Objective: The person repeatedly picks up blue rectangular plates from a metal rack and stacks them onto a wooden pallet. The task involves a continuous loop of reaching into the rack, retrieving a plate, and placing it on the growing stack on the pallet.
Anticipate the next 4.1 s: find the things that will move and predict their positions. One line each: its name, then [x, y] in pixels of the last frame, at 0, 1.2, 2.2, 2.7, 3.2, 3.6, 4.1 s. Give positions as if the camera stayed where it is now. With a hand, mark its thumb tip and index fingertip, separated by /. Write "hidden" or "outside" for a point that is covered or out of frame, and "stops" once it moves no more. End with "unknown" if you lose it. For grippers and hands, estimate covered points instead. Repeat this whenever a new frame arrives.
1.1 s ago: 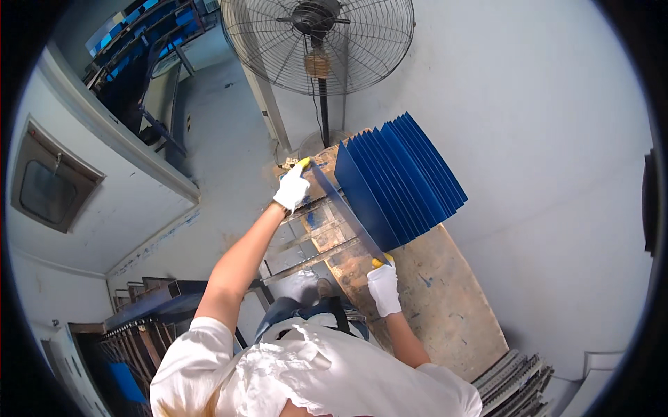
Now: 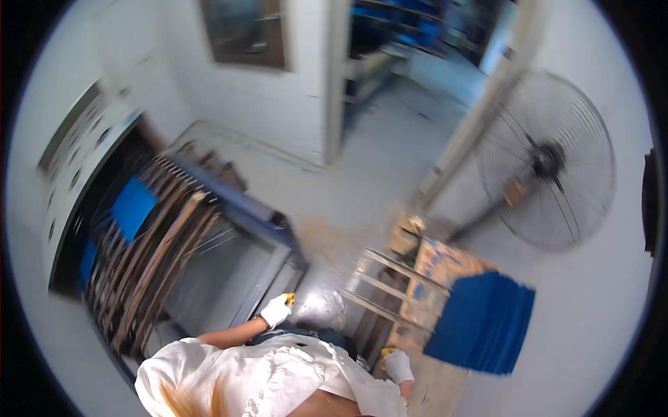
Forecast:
blue rectangular plate: [134, 207] [149, 232] [445, 321] [452, 315] stops
left hand: [293, 303]/[294, 297] [157, 308]/[160, 299] [445, 278]/[460, 267] [453, 281]/[459, 264] [274, 323]/[274, 313] [214, 346]/[213, 340] [161, 365]/[165, 359]
right hand: [384, 352]/[385, 351] [183, 245]/[186, 241] [408, 359]/[417, 357] [415, 361]/[412, 362] [355, 347]/[358, 346] [210, 317]/[214, 307] [120, 311]/[122, 309]

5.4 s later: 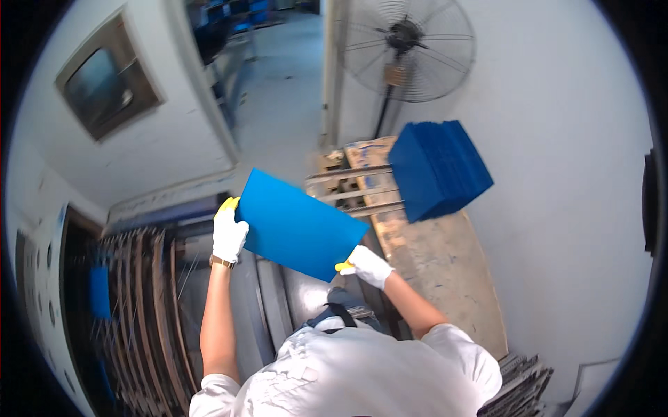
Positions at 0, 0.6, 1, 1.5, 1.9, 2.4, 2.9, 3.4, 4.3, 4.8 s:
blue rectangular plate: [297, 224] [414, 173] [416, 172] [414, 180] [414, 180] [414, 180] [414, 180] [414, 180] [414, 180] hidden
blue rectangular plate: [99, 292] [99, 292] [99, 292] [99, 292] [99, 292] [106, 277] [132, 278] [248, 203] [399, 184] [414, 192]
left hand: [243, 222]/[237, 199] [385, 149]/[391, 139] [393, 155]/[391, 143] [269, 299]/[264, 295] [249, 343]/[245, 342] [232, 357]/[233, 356] [190, 367]/[193, 361] [192, 189]/[186, 186] [382, 155]/[385, 146] [305, 236]/[303, 226]
right hand: [346, 271]/[342, 260] [416, 228]/[420, 225] [418, 227]/[420, 226] [348, 244]/[343, 234] [208, 263]/[195, 257] [122, 276]/[124, 281] [163, 286]/[161, 280] [297, 235]/[298, 240] [404, 234]/[404, 238] [388, 253]/[388, 253]

